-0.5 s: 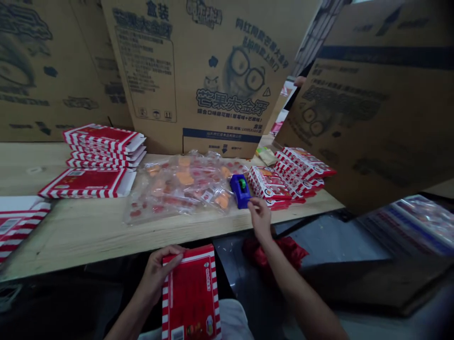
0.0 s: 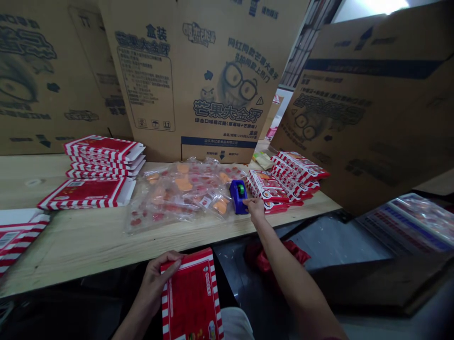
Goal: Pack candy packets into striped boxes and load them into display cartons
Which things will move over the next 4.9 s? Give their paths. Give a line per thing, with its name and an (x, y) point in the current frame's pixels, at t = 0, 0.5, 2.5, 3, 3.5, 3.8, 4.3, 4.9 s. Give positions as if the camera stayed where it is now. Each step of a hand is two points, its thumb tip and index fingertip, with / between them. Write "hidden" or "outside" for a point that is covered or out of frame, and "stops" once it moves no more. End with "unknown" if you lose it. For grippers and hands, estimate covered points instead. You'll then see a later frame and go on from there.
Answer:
red and white striped box: (192, 300) (190, 302) (270, 184) stops
red and white striped box: (85, 193) (85, 193) (95, 186) (99, 187) (102, 187) (64, 178) (101, 277) (130, 287)
clear candy packet: hidden hidden (194, 169) (193, 168) (198, 171) (199, 165) (203, 224) (212, 238)
left hand: (182, 260)/(180, 265) (183, 260)/(180, 264) (80, 204)/(98, 180) (92, 209)/(109, 178) (92, 211)/(112, 180) (64, 201)/(89, 168) (122, 293)/(115, 240) (155, 292)/(143, 252)

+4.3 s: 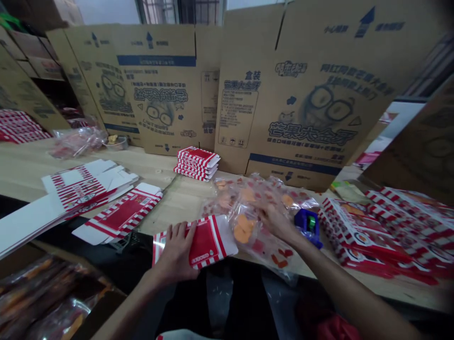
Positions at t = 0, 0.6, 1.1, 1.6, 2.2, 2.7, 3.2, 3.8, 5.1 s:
red and white striped box: (193, 245) (205, 263) (202, 263) (225, 266) (234, 322) (228, 322) (227, 319) (231, 317) (237, 324)
clear candy packet: (261, 241) (269, 260) (256, 242) hidden hidden hidden hidden hidden hidden
left hand: (193, 266)/(197, 223) (213, 281)/(212, 241) (208, 282)/(207, 243) (238, 279)/(211, 237) (227, 272)/(221, 275) (216, 270)/(217, 274) (217, 262)/(217, 266) (221, 270)/(222, 268) (236, 269)/(232, 266)
right hand: (258, 212)/(245, 209) (254, 241)/(237, 239) (272, 230)/(269, 223) (253, 262)/(271, 253) (254, 277)/(255, 278) (248, 270)/(242, 273) (242, 263)/(245, 268) (249, 273)/(247, 276) (318, 248)/(318, 257)

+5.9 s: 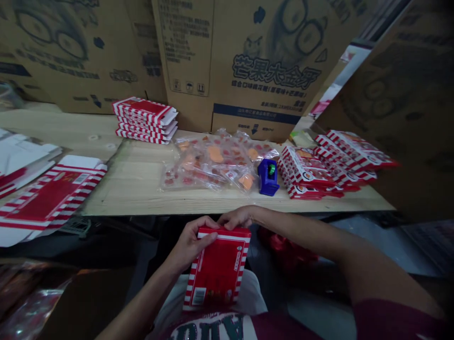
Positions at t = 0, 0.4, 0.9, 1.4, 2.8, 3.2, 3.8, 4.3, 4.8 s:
red and white striped box: (218, 268) (228, 241) (311, 158) stops
red and white striped box: (145, 110) (145, 110) (145, 110) hidden (160, 216) (163, 220) (200, 235) (203, 267) (197, 261)
clear candy packet: (223, 155) (223, 155) (223, 155) (223, 155) hidden (220, 198) hidden hidden hidden
left hand: (217, 231)/(216, 230) (179, 201)/(190, 190) unknown
right hand: (220, 230)/(222, 228) (254, 225)/(258, 218) (333, 167)/(330, 164) (286, 153)/(286, 144) unknown

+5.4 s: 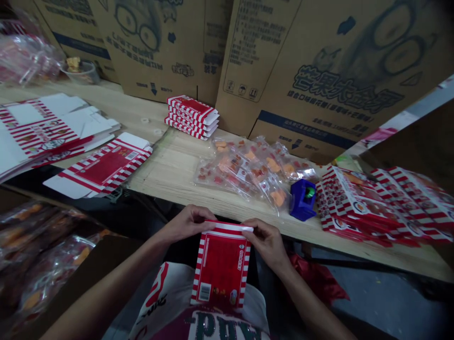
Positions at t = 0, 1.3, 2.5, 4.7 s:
red and white striped box: (221, 265) (214, 272) (223, 267) (369, 193)
red and white striped box: (192, 109) (192, 109) (192, 109) (201, 107)
left hand: (215, 226)/(219, 228) (225, 229)/(222, 230) (235, 231)/(233, 228) (203, 117)/(201, 105)
right hand: (244, 229)/(244, 231) (248, 235)/(246, 238) (308, 220)/(308, 226) (299, 176)/(299, 172)

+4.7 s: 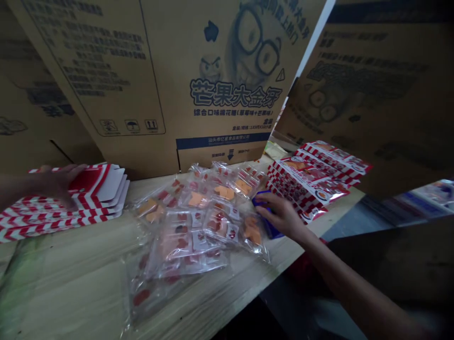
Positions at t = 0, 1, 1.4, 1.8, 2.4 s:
red and white striped box: (71, 184) (10, 288) outside outside outside
clear candy packet: (234, 227) (238, 242) (289, 314) (269, 309) (262, 332)
left hand: (90, 190)/(82, 167) (41, 310)/(58, 239) outside/(137, 338) outside outside
right hand: (262, 206)/(258, 200) (265, 261)/(261, 260) (285, 273)/(285, 241) (242, 285)/(236, 265) (226, 308)/(214, 286)

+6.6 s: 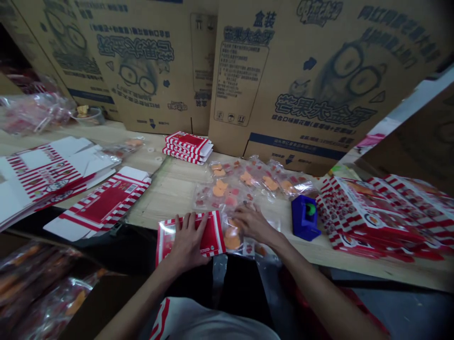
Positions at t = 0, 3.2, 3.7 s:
red and white striped box: (190, 238) (235, 275) (237, 296)
left hand: (205, 253)/(206, 215) (231, 254)/(228, 251) (232, 256)/(233, 258)

